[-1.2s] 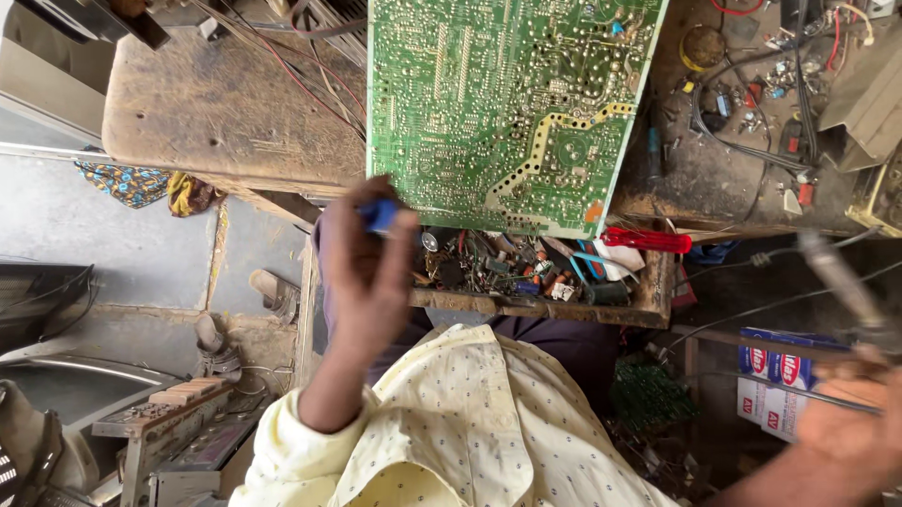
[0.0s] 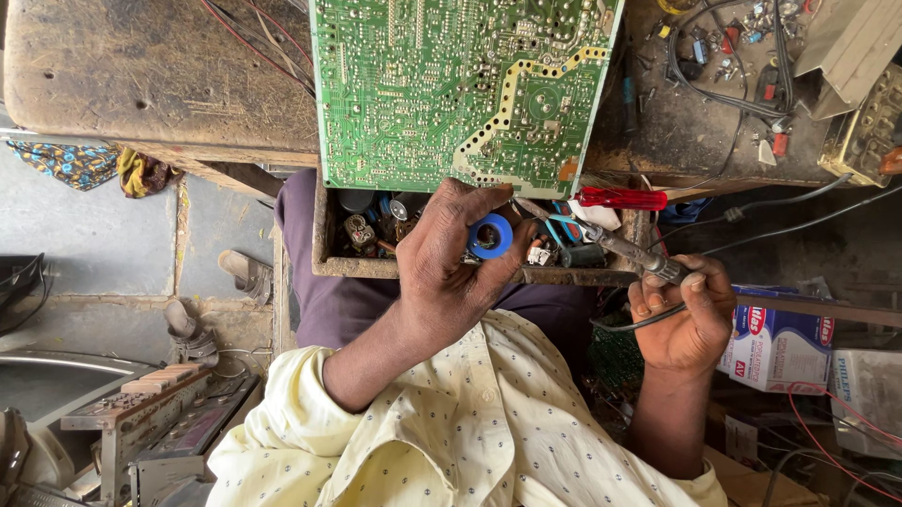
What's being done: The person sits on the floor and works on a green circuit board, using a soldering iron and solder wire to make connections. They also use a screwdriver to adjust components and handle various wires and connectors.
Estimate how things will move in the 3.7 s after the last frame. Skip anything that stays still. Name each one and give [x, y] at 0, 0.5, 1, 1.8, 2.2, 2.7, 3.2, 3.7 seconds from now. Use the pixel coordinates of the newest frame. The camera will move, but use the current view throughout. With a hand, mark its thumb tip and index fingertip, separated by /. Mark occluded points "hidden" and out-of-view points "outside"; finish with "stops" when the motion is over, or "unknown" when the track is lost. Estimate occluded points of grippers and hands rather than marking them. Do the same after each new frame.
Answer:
blue solder wire spool: [489, 237] [489, 239] [477, 232] [320, 47] outside outside [222, 9] outside
soldering iron: [637, 255] [637, 256] [638, 248] [744, 213] [804, 173] [701, 100] [676, 99] [693, 73]
left hand: [530, 232]/[505, 191] [529, 232]/[505, 191] [518, 223]/[491, 186] [372, 40]/outside outside outside outside outside
right hand: [698, 283]/[688, 269] [695, 282]/[684, 268] [696, 277]/[684, 262] [809, 248]/[801, 241] [877, 225]/[867, 223] [782, 109]/[771, 127] [746, 103]/[730, 111] [763, 83]/[748, 94]

